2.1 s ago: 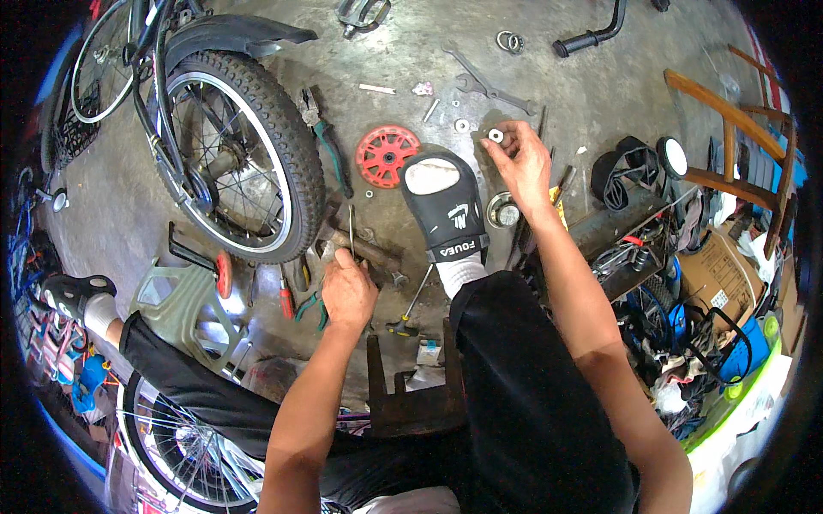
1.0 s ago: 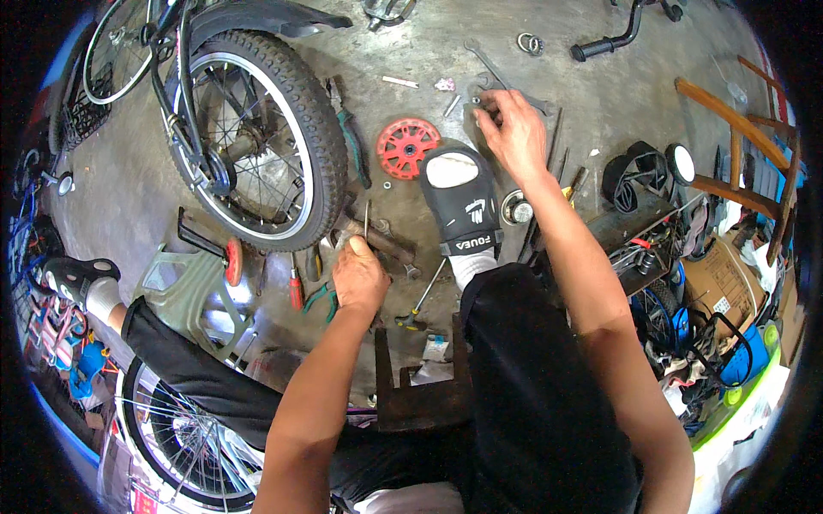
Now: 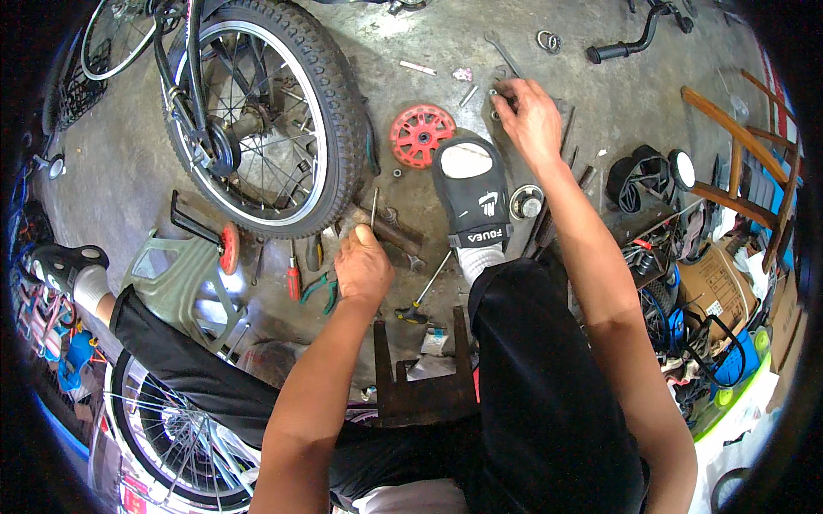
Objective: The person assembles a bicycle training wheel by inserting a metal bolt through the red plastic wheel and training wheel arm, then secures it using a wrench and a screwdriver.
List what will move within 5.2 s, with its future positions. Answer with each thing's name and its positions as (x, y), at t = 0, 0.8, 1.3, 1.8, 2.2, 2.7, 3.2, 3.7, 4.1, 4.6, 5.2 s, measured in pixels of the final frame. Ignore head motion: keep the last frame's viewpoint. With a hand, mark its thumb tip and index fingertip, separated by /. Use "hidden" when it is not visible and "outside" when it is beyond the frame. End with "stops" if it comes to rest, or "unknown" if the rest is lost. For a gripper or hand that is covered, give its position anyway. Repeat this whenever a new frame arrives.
large yellow-handled screwdriver: (372, 226) (370, 243) (367, 242) stops
small steel nut: (494, 93) (497, 103) (516, 124) (521, 128) (505, 131) hidden hidden hidden hidden hidden hidden
small steel nut: (396, 172) (396, 172) (396, 172) (404, 181) (461, 127) (438, 123) (439, 118) (457, 134) (458, 138) (471, 138) (465, 140)
silver metal bolt: (468, 95) (468, 95) (468, 95) (468, 95) (468, 95) (468, 95) (477, 115) (479, 135) (477, 140) (485, 138) (478, 142)
left hand: (374, 249)/(364, 236) (374, 262)/(362, 253) (405, 195)/(397, 177) (412, 181)/(393, 174) (452, 127)/(459, 110) (430, 125)/(437, 114) (425, 116)/(438, 112) (441, 125)/(455, 132) (443, 123)/(454, 136) (465, 139)/(462, 133) (471, 149)/(467, 130)
right hand: (497, 97)/(504, 88) (501, 105)/(504, 96) (525, 129)/(514, 113) (528, 131)/(517, 118) (503, 140)/(500, 123) (483, 98)/(485, 83) (493, 133)/(505, 118) (507, 155)/(515, 132) (505, 157)/(510, 136) (498, 148)/(510, 132) (491, 135)/(486, 155)

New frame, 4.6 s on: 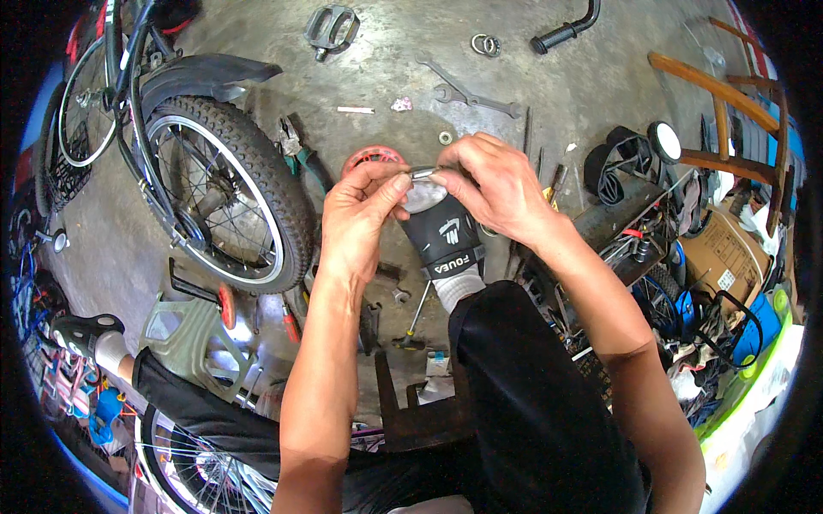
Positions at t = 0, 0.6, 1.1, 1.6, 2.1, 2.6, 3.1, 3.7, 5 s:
small steel nut: hidden hidden hidden hidden hidden (462, 121) (464, 137) (472, 136) hidden
silver metal bolt: (424, 172) (423, 175) (429, 138) (448, 130) hidden hidden hidden hidden hidden
red plastic wheel: (374, 171) (374, 171) (374, 171) (374, 171) (374, 171) (374, 171) (374, 171) (374, 175) (225, 197)
left hand: (405, 178)/(403, 171) (414, 185)/(407, 168) (426, 147)/(420, 137) (424, 165)/(407, 147) (384, 241)/(380, 231) (397, 237)/(395, 229) (389, 249)/(388, 243) (367, 199)/(372, 209) (208, 244)/(225, 238)
right hand: (438, 180)/(449, 160) (433, 167)/(438, 184) (446, 113)/(438, 141) (458, 119)/(458, 147) (507, 28)/(500, 41) (493, 128)/(452, 97) (465, 134)/(461, 135) (468, 141)/(476, 133) (479, 146)/(481, 143)

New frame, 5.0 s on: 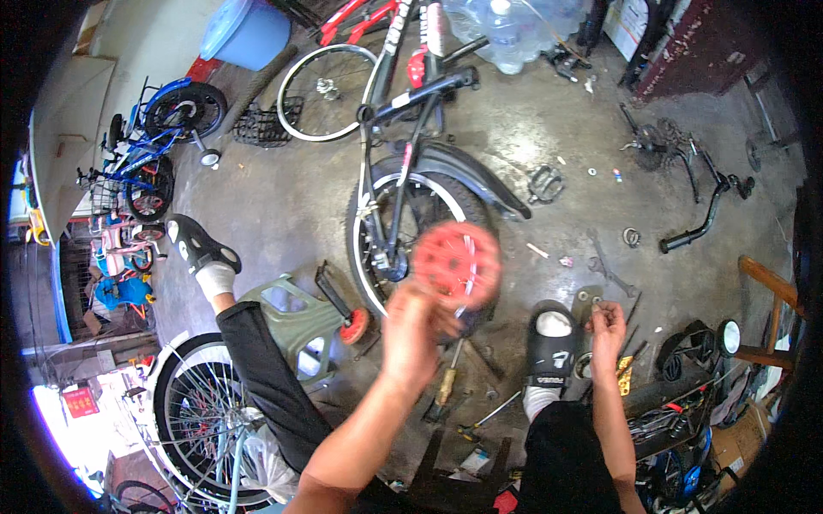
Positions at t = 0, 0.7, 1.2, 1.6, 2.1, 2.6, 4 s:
small steel nut: hidden hidden hidden hidden (600, 311) (611, 431) hidden
red plastic wheel: (455, 266) (290, 161) stops
left hand: (429, 286)/(438, 290) (281, 201)/(299, 209) (411, 379)/(419, 382) (455, 378)/(449, 370) (439, 417)/(441, 409) (413, 375)/(412, 369) (385, 324)/(363, 305)
right hand: (596, 308)/(598, 306) (593, 291)/(595, 293) (566, 285)/(566, 275) (574, 284)/(568, 280) (600, 319)/(600, 304) (606, 437)/(615, 431) outside/(269, 502)

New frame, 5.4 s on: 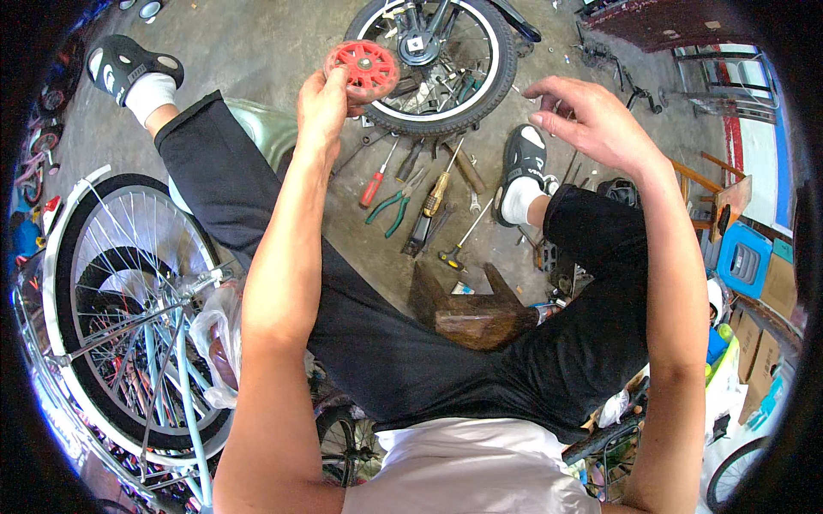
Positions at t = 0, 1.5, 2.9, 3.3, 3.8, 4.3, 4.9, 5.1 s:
red training wheel with black arm: (363, 68) (298, 45) (385, 57) (394, 62) (390, 59) (445, 77) (572, 100) (570, 103)
slim steel wrench: (352, 154) hidden (424, 50) (421, 61) (421, 67) (465, 80) hidden hidden
left hand: (345, 64)/(352, 70) (283, 51)/(298, 46) (369, 62)/(381, 47) (378, 70)/(391, 52) (383, 68)/(393, 59) (420, 75)/(430, 80) (570, 91)/(544, 97) (557, 99)/(541, 99)
right hand: (538, 120)/(534, 97) (346, 178)/(340, 173) (452, 60)/(428, 42) (444, 72)/(421, 53) (435, 80)/(421, 59) (477, 104)/(457, 75) (548, 112)/(555, 105) (556, 115)/(551, 113)

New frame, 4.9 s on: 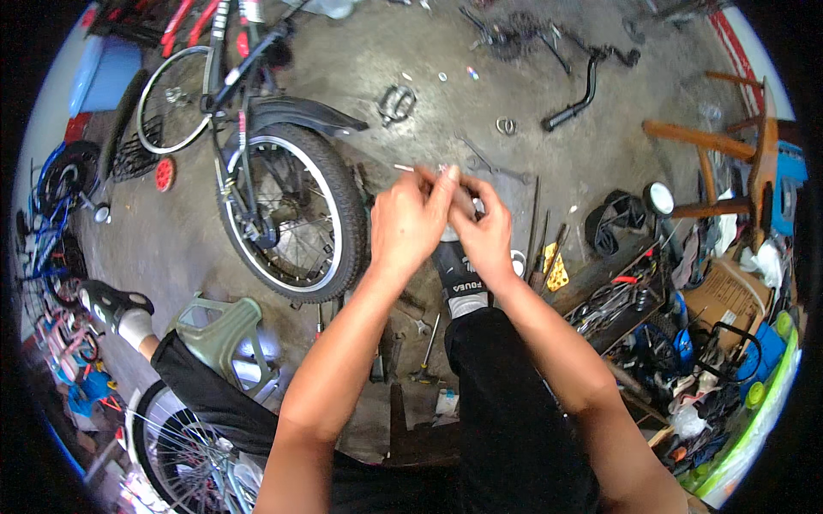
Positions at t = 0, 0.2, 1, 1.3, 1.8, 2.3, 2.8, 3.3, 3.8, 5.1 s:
red training wheel with black arm: (453, 195) (469, 177) (480, 187) (465, 164) (465, 178) (444, 171) (444, 171) (441, 172) (438, 180) (436, 178)
slim steel wrench: hidden hidden (487, 240) (463, 219) (445, 219) (429, 219) (431, 221) (431, 219) (430, 224) (426, 224)
short dark wrench: hidden (397, 351) (397, 351) (397, 351) (397, 351) (397, 351) (397, 351) (392, 356) (377, 334) (422, 190)
left hand: (453, 169)/(431, 188) (458, 171)/(444, 174) (456, 171)/(457, 164) (449, 138)/(446, 136) (466, 165)/(473, 146) (358, 355)/(353, 354) (406, 368)/(399, 369) (405, 360)/(388, 361) (398, 339)/(377, 343) (419, 199)/(409, 196)
right hand: (447, 203)/(460, 180) (474, 184)/(473, 177) (495, 191)/(487, 198) (471, 178)/(464, 178) (445, 185)/(438, 179) (447, 182)/(446, 174) (449, 181)/(444, 174) (445, 183)/(441, 176) (441, 192)/(439, 183) (442, 191)/(441, 184)

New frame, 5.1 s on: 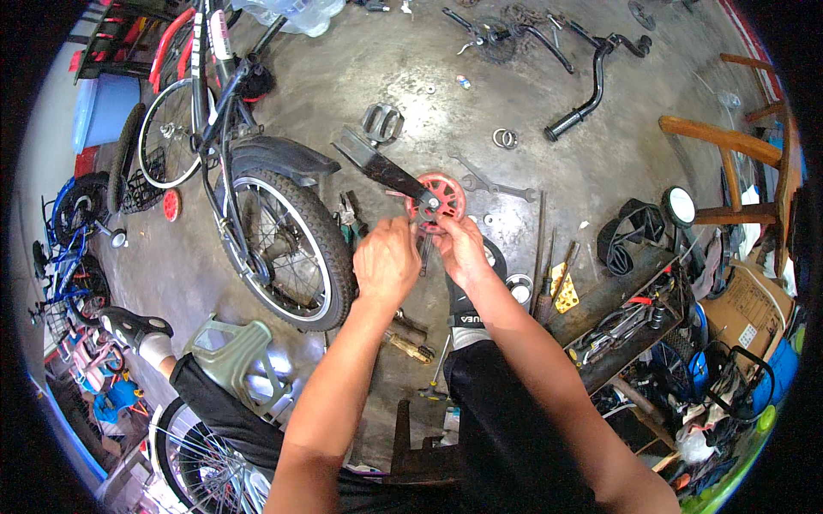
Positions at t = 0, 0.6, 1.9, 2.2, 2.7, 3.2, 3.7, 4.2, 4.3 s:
red training wheel with black arm: (433, 203) (444, 200) (450, 201) (447, 203) (448, 205) (453, 202) (451, 203) (476, 186) (493, 171)
short dark wrench: (415, 220) (428, 211) (433, 212) (440, 220) (446, 227) (443, 207) hidden hidden hidden
left hand: (411, 230)/(403, 226) (423, 215)/(414, 208) (434, 214)/(420, 209) (438, 223)/(426, 223) (445, 224)/(442, 225) (427, 221)/(421, 218) (417, 201)/(420, 192) (445, 185)/(443, 175) (455, 170)/(455, 160)
right hand: (440, 217)/(439, 209) (458, 206)/(444, 200) (467, 201)/(455, 191) (463, 202)/(459, 187) (463, 201)/(450, 199) (460, 199)/(450, 187) (459, 199)/(451, 185) (484, 180)/(477, 163) (500, 163)/(492, 144)

